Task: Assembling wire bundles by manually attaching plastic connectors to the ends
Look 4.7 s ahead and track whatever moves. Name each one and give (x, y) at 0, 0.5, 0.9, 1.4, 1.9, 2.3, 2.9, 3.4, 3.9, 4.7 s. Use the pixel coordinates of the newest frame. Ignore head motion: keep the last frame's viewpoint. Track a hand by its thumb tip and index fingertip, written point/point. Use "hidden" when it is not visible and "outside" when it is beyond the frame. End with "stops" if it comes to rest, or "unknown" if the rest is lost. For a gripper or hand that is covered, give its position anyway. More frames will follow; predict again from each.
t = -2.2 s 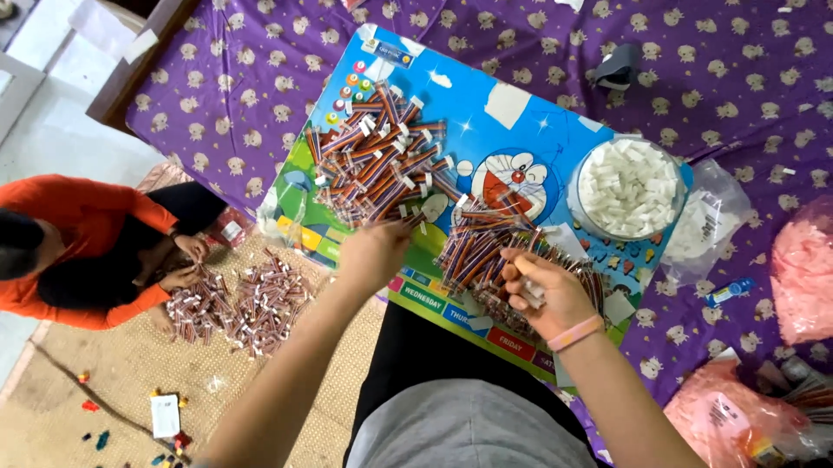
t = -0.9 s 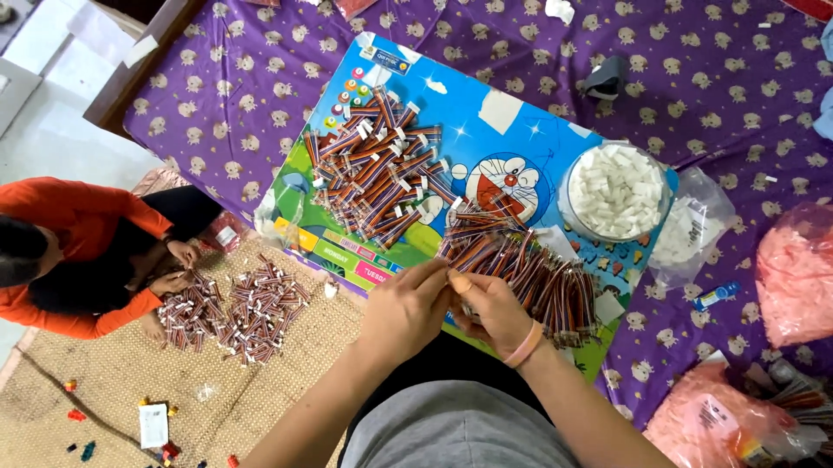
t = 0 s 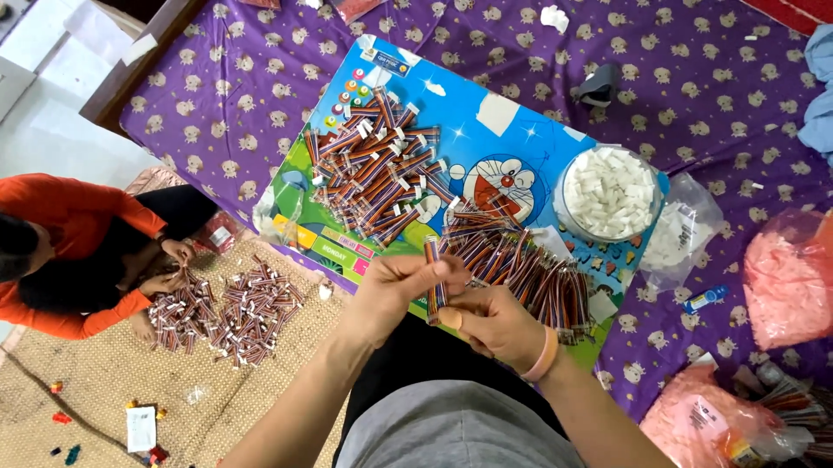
multicolored wire bundle: (435, 278) (434, 317) (430, 328) (419, 307) (426, 329) (414, 312) (418, 321) (424, 323) (419, 311) (409, 317)
small white plastic connector: hidden hidden hidden (442, 279) (457, 302) (440, 279) (448, 293) (457, 297) stops
left hand: (451, 265)/(461, 267) (459, 288)/(466, 296) (468, 297)/(473, 310) (438, 294)/(446, 296) (447, 315)/(454, 320) (433, 293)/(443, 295) (444, 306)/(449, 311) (452, 315)/(458, 318) (446, 313)/(446, 322) (445, 311)/(443, 320)
right hand: (443, 315)/(447, 333) (468, 277)/(454, 273) (448, 270)/(447, 273) (469, 277)/(451, 267) (462, 292)/(451, 269) (467, 290)/(449, 275) (458, 306)/(445, 280) (465, 295)/(447, 282) (469, 297)/(452, 288) (473, 299)/(457, 287)

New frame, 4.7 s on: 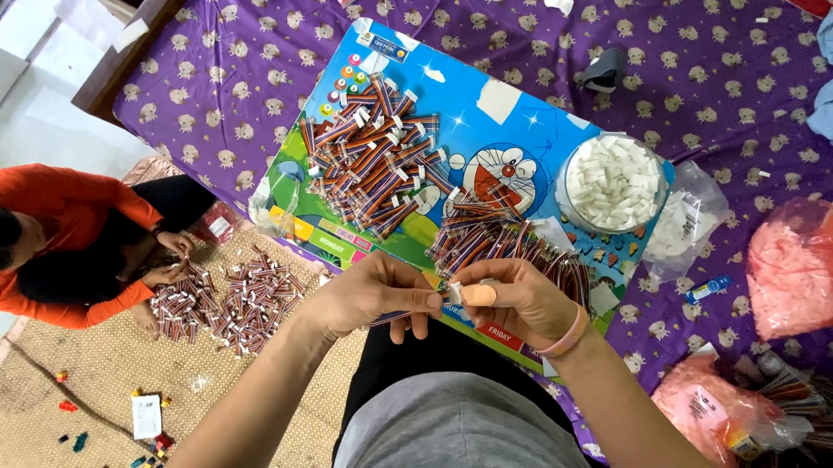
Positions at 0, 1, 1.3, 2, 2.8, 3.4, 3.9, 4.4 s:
multicolored wire bundle: (406, 311) (429, 283) (428, 280) (425, 284) (439, 284) (443, 281) (430, 158) (430, 158)
handful of white plastic connectors: (489, 283) (483, 282) (483, 281) (492, 281) (478, 287) (483, 289) (584, 291) (476, 317)
small white plastic connector: (454, 294) (448, 283) (447, 278) (453, 286) (446, 285) (450, 282) (449, 155) (449, 155)
left hand: (442, 306)/(441, 315) (439, 298)/(442, 308) (439, 294)/(442, 304) (442, 300)/(447, 308) (435, 297)/(428, 311) (449, 290)/(437, 293) (472, 294)/(455, 260) (456, 278)/(448, 274)
right hand: (472, 293)/(455, 280) (454, 290)/(451, 282) (453, 295)/(449, 284) (457, 289)/(451, 278) (446, 297)/(445, 288) (453, 291)/(452, 281) (576, 254)/(565, 245) (453, 279)/(445, 292)

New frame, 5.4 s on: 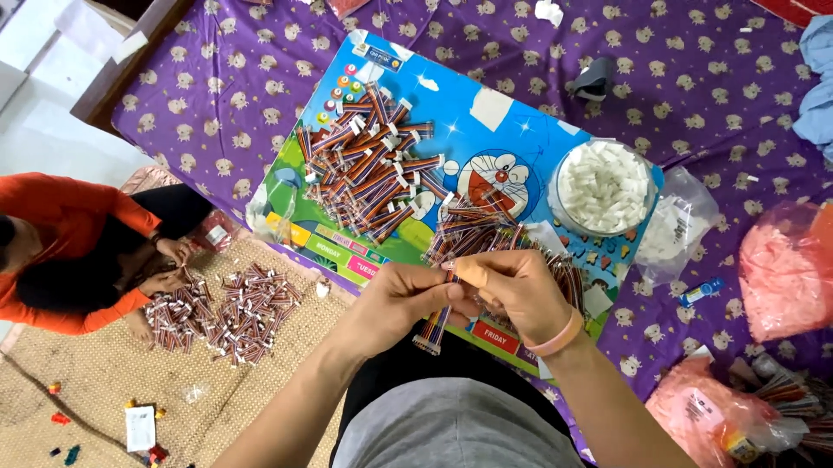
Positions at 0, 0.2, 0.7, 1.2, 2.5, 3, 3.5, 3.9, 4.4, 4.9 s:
multicolored wire bundle: (437, 316) (426, 320) (412, 298) (407, 308) (437, 306) (404, 315) (402, 318) (403, 318) (407, 313) (433, 298)
handful of white plastic connectors: hidden hidden (480, 297) (480, 308) (498, 314) (496, 313) (494, 316) (495, 315) (494, 316) (489, 311)
small white plastic connector: hidden hidden (439, 263) (435, 279) (457, 303) stops
left hand: (470, 292)/(474, 311) (461, 290)/(462, 307) (437, 276)/(442, 285) (430, 292)/(437, 300) (446, 320)/(448, 329) (441, 311)/(439, 321) (440, 316)/(439, 325) (442, 314)/(441, 325) (440, 315)/(439, 318) (444, 315)/(439, 317)
right hand: (460, 267)/(451, 269) (449, 269)/(442, 264) (465, 276)/(434, 252) (459, 292)/(442, 276) (468, 301)/(454, 295) (466, 302)/(453, 291) (465, 303)/(450, 292) stops

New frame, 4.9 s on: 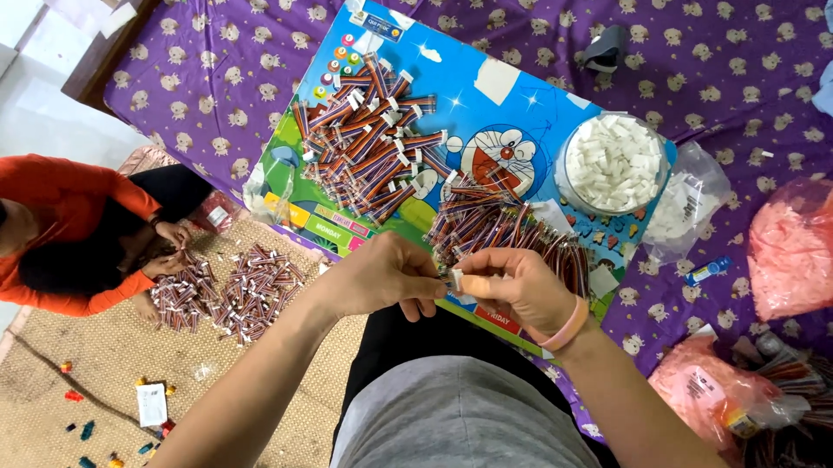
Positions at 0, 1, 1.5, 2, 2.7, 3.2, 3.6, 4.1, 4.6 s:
multicolored wire bundle: (436, 281) (418, 281) (431, 277) hidden hidden hidden hidden hidden hidden
multicolored wire bundle: hidden hidden hidden hidden (463, 234) (440, 254) (446, 289) (434, 279) (415, 274)
handful of white plastic connectors: (494, 294) (484, 285) (478, 285) (563, 256) hidden hidden hidden hidden (475, 269)
left hand: (447, 298)/(442, 301) (431, 291)/(433, 312) (431, 284)/(428, 296) (410, 219)/(410, 211) (450, 262)/(451, 239) (448, 230)/(460, 232) (478, 273)/(480, 292) (465, 256)/(469, 266) (433, 255)/(443, 267)
right hand: (463, 284)/(454, 269) (449, 290)/(447, 281) (459, 297)/(440, 279) (552, 207)/(541, 217) (448, 272)/(446, 284) (444, 288)/(453, 309) (469, 243)/(459, 244) (461, 238)/(452, 240) (470, 259)/(451, 246)

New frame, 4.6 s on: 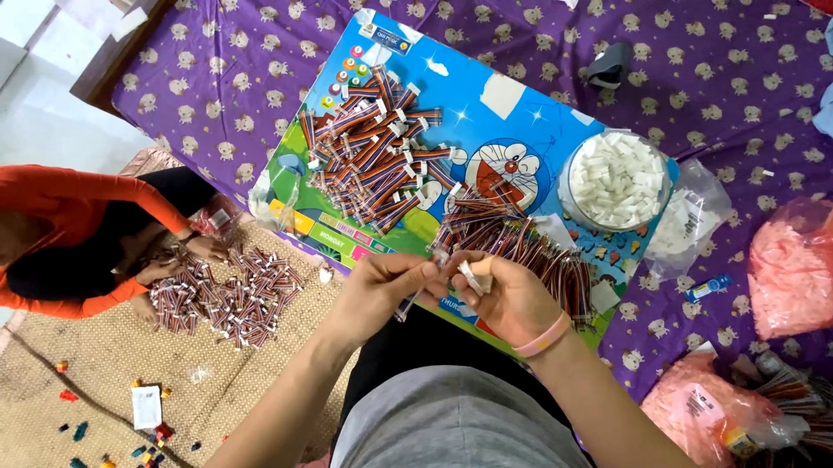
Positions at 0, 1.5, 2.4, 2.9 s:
multicolored wire bundle: (419, 286) (401, 313) (414, 303) (431, 281)
small white plastic connector: (465, 269) (453, 296) (448, 293) (446, 278)
left hand: (437, 268)/(447, 280) (436, 311)/(435, 324) (434, 305)/(436, 314) (435, 286)/(446, 310)
right hand: (472, 272)/(454, 258) (468, 297)/(450, 278) (457, 297)/(449, 280) (453, 284)/(450, 267)

